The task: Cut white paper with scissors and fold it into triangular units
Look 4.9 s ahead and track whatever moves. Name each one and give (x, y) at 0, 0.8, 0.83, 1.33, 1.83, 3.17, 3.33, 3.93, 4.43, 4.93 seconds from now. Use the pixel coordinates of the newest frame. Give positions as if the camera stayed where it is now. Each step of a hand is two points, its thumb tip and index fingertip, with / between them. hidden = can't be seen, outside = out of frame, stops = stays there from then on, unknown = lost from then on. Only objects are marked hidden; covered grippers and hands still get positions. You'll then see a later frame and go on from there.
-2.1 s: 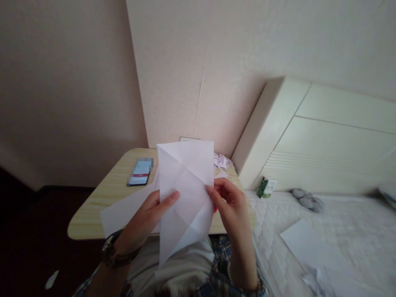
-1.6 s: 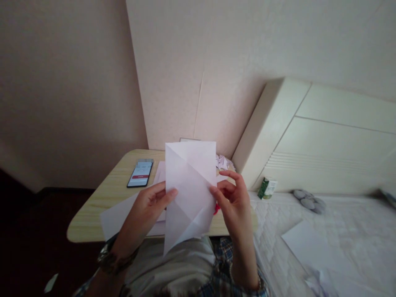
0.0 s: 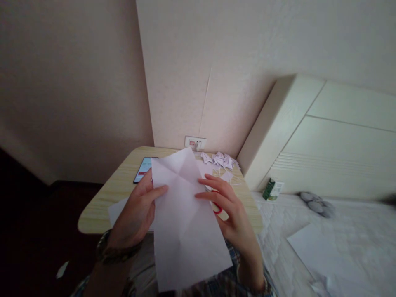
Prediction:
creased white paper sheet: (186, 219) (188, 234) (188, 234) (185, 235) (177, 226) (191, 208) (193, 208) (194, 202) (195, 205) (197, 210)
left hand: (177, 185)/(171, 163) (184, 189)/(177, 172) (185, 189)/(177, 173) (184, 189)/(175, 178) (180, 182)/(175, 172) unknown
right hand: (202, 209)/(194, 199) (196, 242)/(176, 239) (196, 243)/(176, 239) (197, 242)/(173, 237) (182, 274)/(162, 251) (199, 198)/(193, 201) (200, 197)/(196, 198) (206, 193)/(215, 182) (212, 193)/(217, 201) (207, 198)/(210, 207)

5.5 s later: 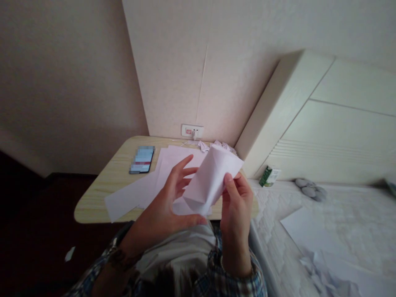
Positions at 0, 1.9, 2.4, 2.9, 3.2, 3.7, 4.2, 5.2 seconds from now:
creased white paper sheet: (209, 180) (205, 180) (197, 178) (201, 178) (187, 191) (189, 190) (194, 194) (193, 203)
left hand: (206, 216)/(192, 157) (179, 190)/(187, 186) (169, 181)/(168, 176) (182, 209)/(188, 162) (191, 180)/(185, 172) (194, 180)/(184, 174) (200, 184)/(189, 178) (186, 174)/(180, 177)
right hand: (225, 174)/(226, 181) (219, 177)/(216, 173) (218, 178)/(217, 174) (220, 179)/(222, 190) (203, 186)/(207, 196) (209, 186)/(208, 195) (218, 179)/(215, 191) (220, 183)/(219, 198)

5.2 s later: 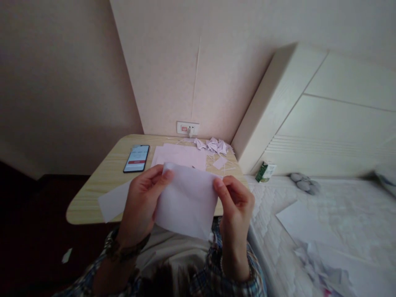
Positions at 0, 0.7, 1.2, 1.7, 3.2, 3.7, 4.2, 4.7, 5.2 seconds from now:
creased white paper sheet: (187, 200) (173, 197) (166, 197) (172, 215) (194, 204) (198, 179) (182, 194) (193, 183) (191, 188)
left hand: (179, 172)/(173, 174) (162, 165)/(162, 173) (160, 167)/(159, 178) (181, 185)/(182, 197) (179, 192)/(179, 203) (182, 188)/(179, 186) (173, 178)/(175, 179) (162, 167)/(169, 162) (181, 193)/(178, 170)
right hand: (215, 179)/(213, 194) (202, 180)/(200, 191) (196, 180)/(196, 189) (183, 180)/(184, 184) (210, 180)/(214, 185) (224, 169)/(221, 175) (193, 183)/(194, 184) (207, 188)/(199, 192) (206, 176)/(207, 168)

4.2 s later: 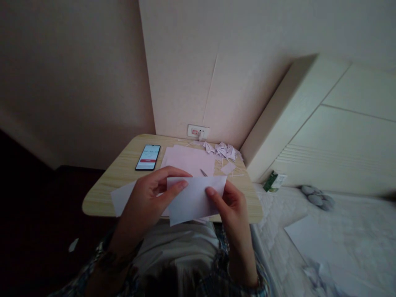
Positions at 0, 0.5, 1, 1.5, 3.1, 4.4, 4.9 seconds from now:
creased white paper sheet: (195, 197) (207, 187) (203, 192) (196, 191) (194, 197) (198, 206) (209, 185)
left hand: (189, 181)/(189, 182) (179, 170)/(182, 164) (195, 196)/(192, 173) (183, 181)/(172, 173) unknown
right hand: (206, 188)/(206, 189) (221, 194)/(214, 197) (220, 181)/(219, 173) (216, 190)/(218, 193) (214, 191)/(215, 194) (216, 187)/(220, 198) (228, 183)/(229, 192)

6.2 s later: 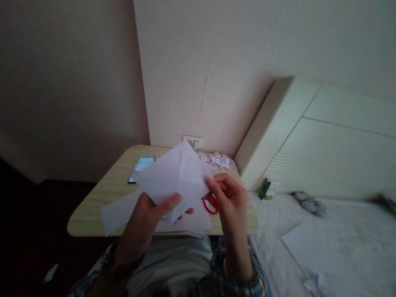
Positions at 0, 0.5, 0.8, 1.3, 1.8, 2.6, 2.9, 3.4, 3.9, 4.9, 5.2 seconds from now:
creased white paper sheet: (176, 180) (173, 187) (157, 177) (162, 153) (180, 104) (184, 119) (190, 111) (173, 108) (157, 98) (173, 107) (187, 112)
red-handled scissors: (210, 201) (210, 201) (207, 195) (208, 196) (232, 123) (218, 117) (213, 119) (206, 121) (191, 132) (203, 127) (209, 128)
left hand: (183, 191)/(182, 189) (183, 204)/(177, 213) (176, 193)/(172, 212) (179, 168)/(173, 179) (193, 118)/(190, 125) (187, 132)/(180, 139) (181, 120)/(177, 123) (185, 121)/(182, 127) (172, 112)/(172, 117) (183, 122)/(181, 127) (186, 123)/(183, 130)
right hand: (206, 177)/(206, 188) (215, 170)/(210, 174) (206, 191)/(207, 193) (211, 202)/(212, 199) (219, 126)/(219, 125) (203, 116)/(209, 119) (199, 117)/(206, 122) (193, 119)/(200, 122) (188, 123)/(183, 137) (190, 121)/(192, 129) (192, 125)/(198, 127)

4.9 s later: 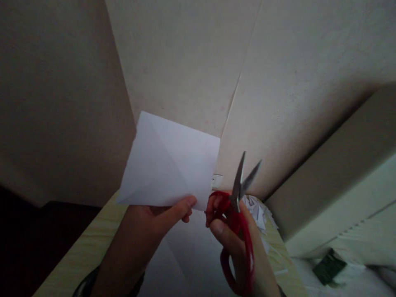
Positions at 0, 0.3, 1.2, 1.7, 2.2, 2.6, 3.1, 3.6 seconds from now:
creased white paper sheet: (170, 163) (200, 169) (194, 190) (182, 183) (196, 194) (203, 215) (200, 240) (198, 237)
red-handled scissors: (236, 216) (250, 213) (245, 216) (249, 210) (255, 214) (241, 216) (225, 230) (250, 269)
left hand: (191, 196)/(186, 216) (198, 198)/(191, 218) (183, 193)/(180, 181) (179, 184)/(145, 144) (186, 196)/(193, 188) (197, 218)/(198, 186) (213, 268)/(212, 224) (199, 247)/(213, 231)
right hand: (208, 219)/(211, 213) (212, 207)/(222, 201) (213, 221)/(228, 214) (216, 210)/(223, 208) (217, 208)/(224, 198) (224, 226)/(231, 217) (213, 235)/(219, 239) (244, 258)/outside

